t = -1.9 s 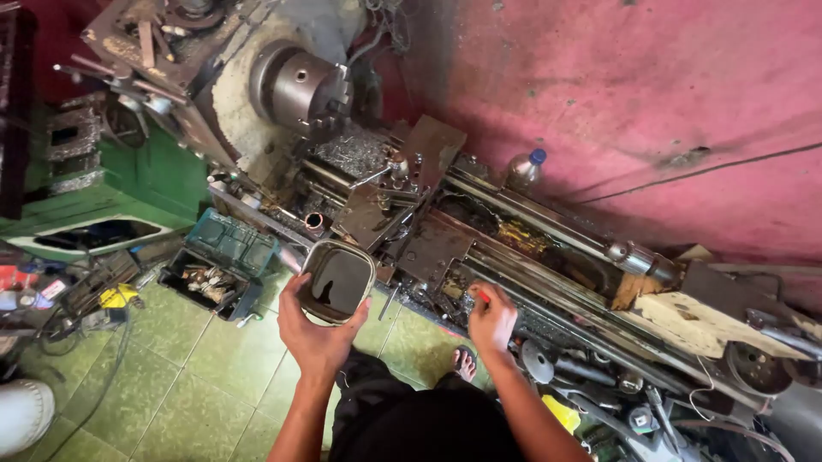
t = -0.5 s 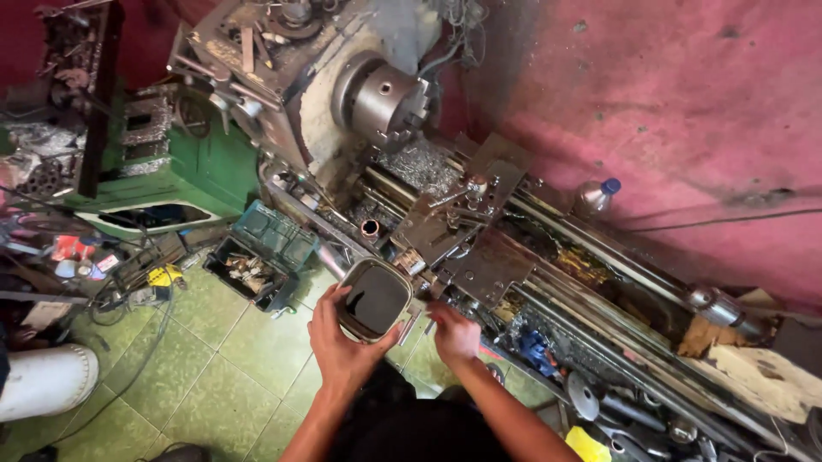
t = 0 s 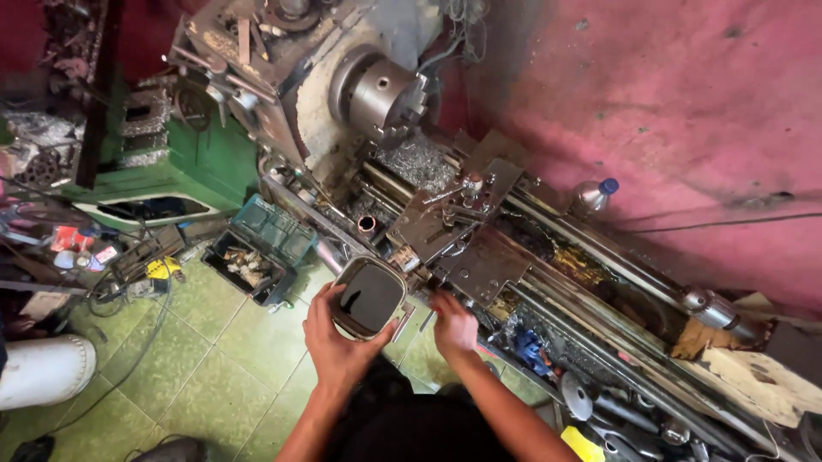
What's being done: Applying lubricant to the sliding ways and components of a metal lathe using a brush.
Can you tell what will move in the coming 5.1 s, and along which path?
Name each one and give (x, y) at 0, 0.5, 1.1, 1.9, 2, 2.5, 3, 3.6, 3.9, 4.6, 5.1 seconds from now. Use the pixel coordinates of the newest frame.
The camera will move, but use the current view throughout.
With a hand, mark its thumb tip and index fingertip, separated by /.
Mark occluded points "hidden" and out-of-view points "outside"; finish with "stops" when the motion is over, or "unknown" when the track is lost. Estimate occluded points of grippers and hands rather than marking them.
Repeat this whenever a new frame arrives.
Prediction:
square oil container: (369, 298) (382, 286) (402, 275) (394, 276) (396, 275) (415, 302) (427, 306) (413, 304) (395, 317) (417, 317) (409, 312)
red-handled paintbrush: (430, 295) (430, 296) (434, 295) (432, 294) (436, 296) (468, 310) (504, 276) (526, 247) (485, 273) (501, 253) (488, 265)
left hand: (394, 323)/(344, 286) (406, 312)/(357, 274) (424, 303)/(378, 266) (417, 302)/(369, 265) (420, 301)/(370, 267) (447, 321)/(391, 298) (455, 327)/(403, 294) (440, 329)/(387, 297) (423, 336)/(366, 311) (447, 340)/(393, 309) (436, 334)/(383, 306)
right hand: (449, 310)/(427, 299) (435, 309)/(423, 302) (434, 309)/(429, 307) (430, 311)/(426, 305) (434, 316)/(433, 311) (472, 333)/(463, 327) (508, 278)/(500, 269) (518, 247)/(511, 245) (488, 274)/(483, 271) (501, 257)/(496, 248) (492, 263)/(488, 260)

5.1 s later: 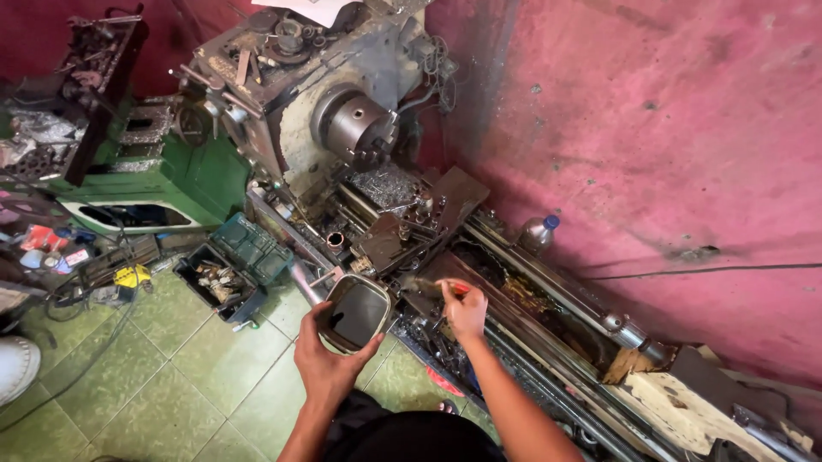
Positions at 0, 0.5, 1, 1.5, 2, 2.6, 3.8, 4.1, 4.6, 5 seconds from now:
square oil container: (355, 313) (346, 318) (352, 325) (349, 327) (357, 323) (360, 313) (359, 296) (359, 305) (366, 307) (372, 310)
red-handled paintbrush: (441, 286) (421, 297) (412, 297) (429, 299) (422, 304) (454, 281) (458, 271) (453, 271) (448, 274) (432, 286)
left hand: (377, 335)/(331, 305) (370, 339)/(321, 309) (377, 351)/(329, 315) (372, 352)/(325, 316) (380, 347)/(332, 311) (383, 338)/(336, 302) (381, 324)/(338, 284) (377, 330)/(337, 293) (388, 333)/(345, 295) (393, 336)/(349, 297)
right hand: (445, 284)/(441, 282) (430, 302)/(425, 297) (423, 308)/(409, 291) (448, 306)/(428, 298) (437, 307)/(419, 300) (452, 282)/(449, 279) (471, 280)/(466, 279) (465, 275)/(463, 275) (465, 276)/(458, 276) (447, 285)/(442, 283)

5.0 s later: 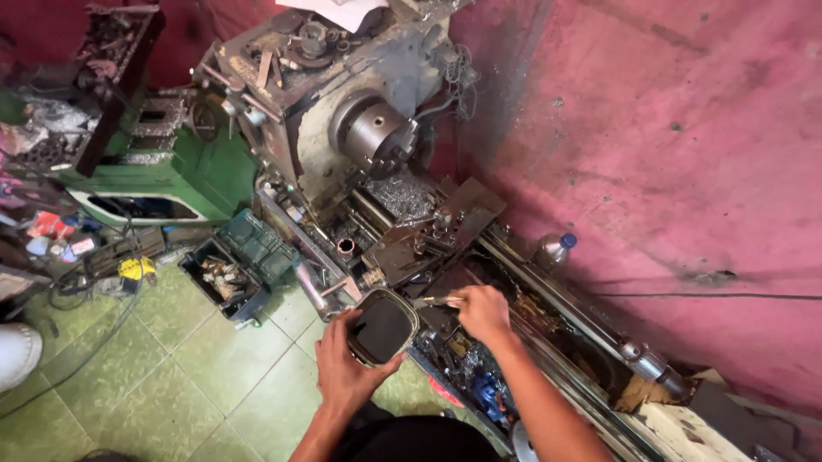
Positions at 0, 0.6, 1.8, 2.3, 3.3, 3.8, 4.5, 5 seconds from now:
square oil container: (383, 327) (383, 329) (430, 342) (430, 350) (426, 348) (426, 351) (399, 341) (388, 342)
red-handled paintbrush: (442, 302) (451, 303) (466, 333) (464, 331) (459, 333) (461, 339) (486, 304) (480, 276)
left hand: (403, 356)/(360, 313) (401, 357)/(362, 314) (445, 377)/(405, 312) (445, 384)/(407, 322) (443, 383)/(401, 320) (444, 385)/(404, 325) (418, 372)/(372, 322) (407, 369)/(364, 323)
right hand: (458, 302)/(452, 299) (464, 308)/(463, 303) (459, 331)/(464, 328) (459, 334)/(465, 330) (455, 336)/(459, 329) (452, 340)/(456, 337) (502, 302)/(504, 306) (483, 272)/(483, 274)

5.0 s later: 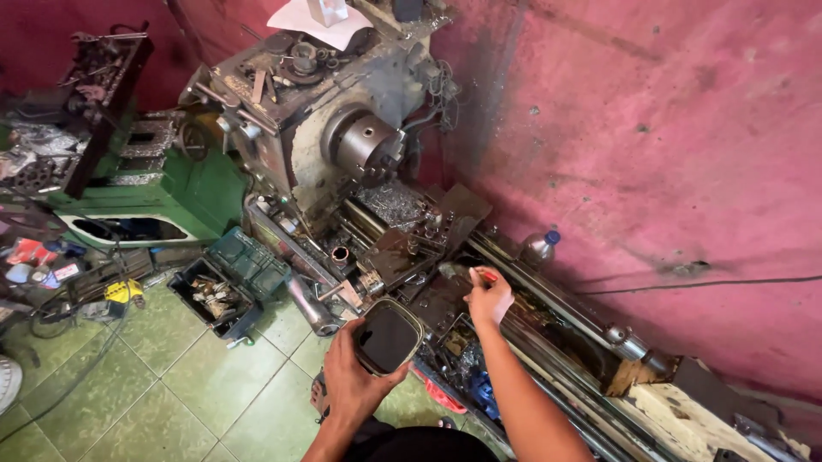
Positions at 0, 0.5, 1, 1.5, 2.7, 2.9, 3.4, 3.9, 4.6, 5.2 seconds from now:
square oil container: (388, 338) (393, 330) (390, 327) (387, 326) (375, 332) (383, 329) (384, 327) (381, 315) (368, 290) (365, 284)
red-handled paintbrush: (471, 273) (477, 275) (480, 276) (483, 277) (463, 282) (446, 305) (445, 300) (455, 281) (461, 287) (448, 309)
left hand: (407, 362)/(364, 321) (413, 356)/(370, 314) (412, 354)/(368, 312) (408, 353)/(365, 313) (396, 358)/(353, 319) (400, 357)/(360, 317) (402, 352)/(361, 314) (397, 343)/(359, 300) (383, 318)/(349, 272) (379, 311)/(345, 267)
right hand: (474, 270)/(475, 271) (480, 270)/(481, 272) (481, 269)/(482, 272) (483, 271)/(483, 272) (465, 288)/(467, 283) (455, 311)/(449, 309) (461, 301)/(452, 303) (467, 281)/(468, 287) (472, 295)/(461, 294) (455, 310)/(453, 310)

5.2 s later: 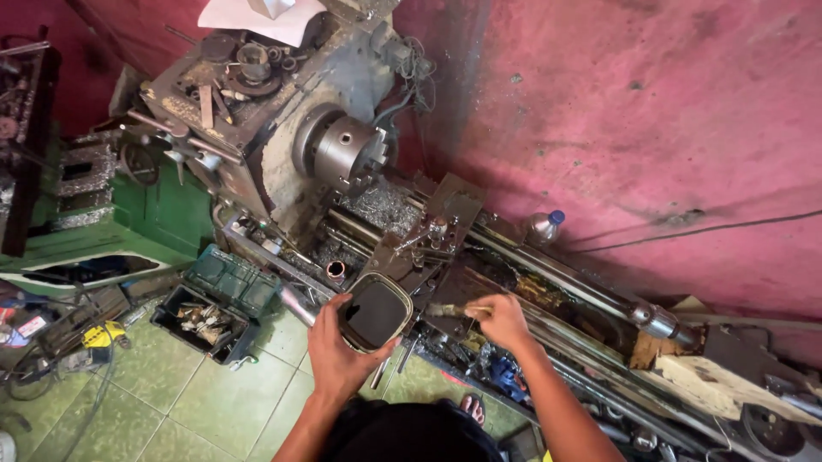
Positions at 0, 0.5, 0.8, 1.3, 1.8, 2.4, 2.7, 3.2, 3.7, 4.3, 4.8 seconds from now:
square oil container: (375, 313) (382, 319) (375, 322) (376, 331) (380, 335) (368, 333) (366, 333) (372, 329) stops
red-handled paintbrush: (460, 311) (480, 270) (449, 292) (453, 285) (460, 287) (437, 306) (446, 299) (441, 297) (451, 305) (463, 292) (447, 302)
left hand: (396, 339)/(350, 298) (407, 342)/(356, 303) (400, 346)/(349, 310) (399, 354)/(350, 317) (401, 362)/(355, 322) (392, 360)/(343, 320) (390, 360)/(338, 322) (394, 357)/(346, 317) stops
right hand: (468, 310)/(465, 310) (491, 272)/(493, 281) (457, 291)/(462, 295) (465, 287)/(466, 290) (467, 290)/(467, 292) (443, 311)/(446, 312) (457, 312)/(458, 311) (458, 314)/(454, 313) (460, 309)/(459, 314) (474, 308)/(466, 311) (456, 316)/(453, 315)

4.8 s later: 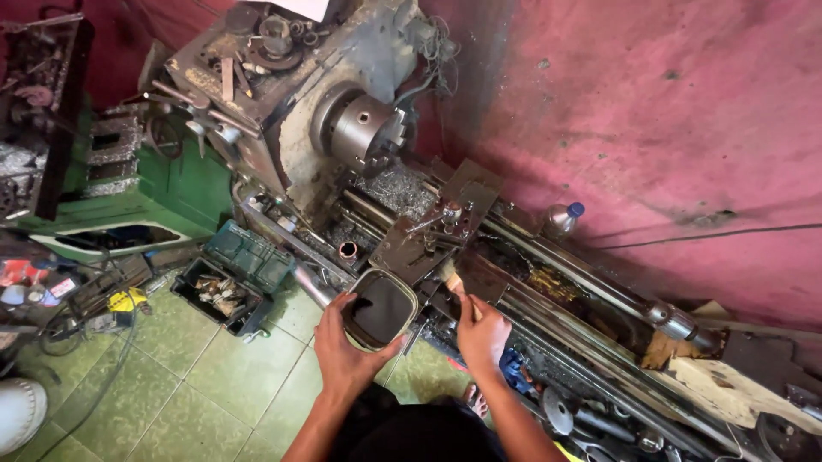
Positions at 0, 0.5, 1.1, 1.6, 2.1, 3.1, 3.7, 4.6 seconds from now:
square oil container: (380, 309) (383, 306) (382, 308) (385, 309) (385, 309) (389, 313) (397, 313) (384, 318)
red-handled paintbrush: (456, 286) (451, 291) (459, 283) (456, 294) (454, 295) (458, 300) (478, 273) (470, 269)
left hand: (401, 337)/(356, 298) (403, 336)/(357, 295) (404, 335)/(358, 296) (407, 335)/(359, 296) (407, 337)/(361, 297) (411, 337)/(364, 301) (421, 337)/(370, 299) (409, 342)/(360, 307)
right hand: (464, 300)/(461, 299) (477, 310)/(461, 304) (479, 302)/(472, 307) (479, 297)/(480, 314) (474, 306)/(470, 312) (480, 302)/(470, 302) (487, 286)/(485, 285) (482, 274)/(484, 274)

